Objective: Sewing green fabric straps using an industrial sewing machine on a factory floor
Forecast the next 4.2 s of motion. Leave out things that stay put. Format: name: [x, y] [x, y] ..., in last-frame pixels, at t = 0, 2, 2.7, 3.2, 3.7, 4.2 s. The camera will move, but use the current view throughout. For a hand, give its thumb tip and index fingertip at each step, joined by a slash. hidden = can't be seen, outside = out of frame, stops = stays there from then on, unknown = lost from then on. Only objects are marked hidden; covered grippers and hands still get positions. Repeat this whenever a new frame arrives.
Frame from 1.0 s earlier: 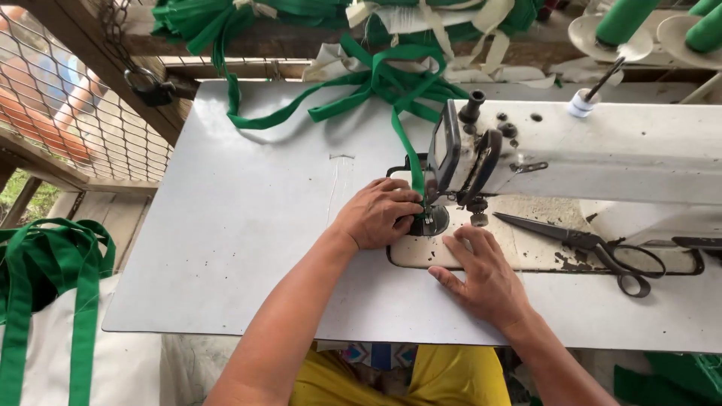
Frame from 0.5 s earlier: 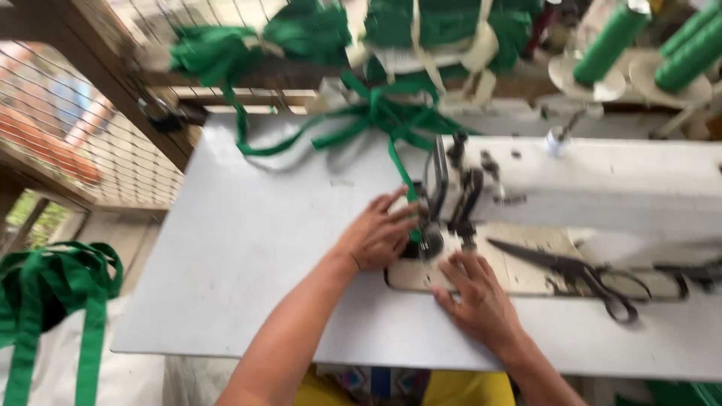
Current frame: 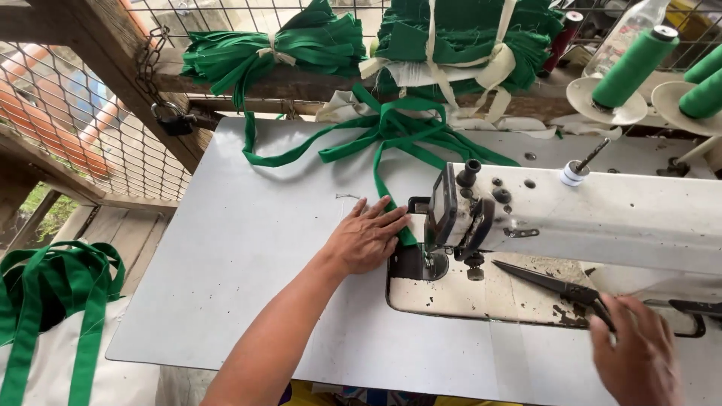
green fabric strap: [382, 150] [291, 208] [309, 194] [318, 178] [307, 179] [310, 183]
large black scissors: [581, 294] [569, 325] [580, 310] stops
left hand: [397, 238]/[410, 218] [351, 364]/[351, 364] [398, 337]/[393, 346] [401, 325]/[400, 298] [421, 277]/[420, 250] [424, 292]/[424, 274]
right hand: [596, 320]/[605, 294] [577, 383]/[601, 376] [443, 387]/[436, 355] outside/[421, 367] [406, 358]/[423, 306] [404, 354]/[424, 306]

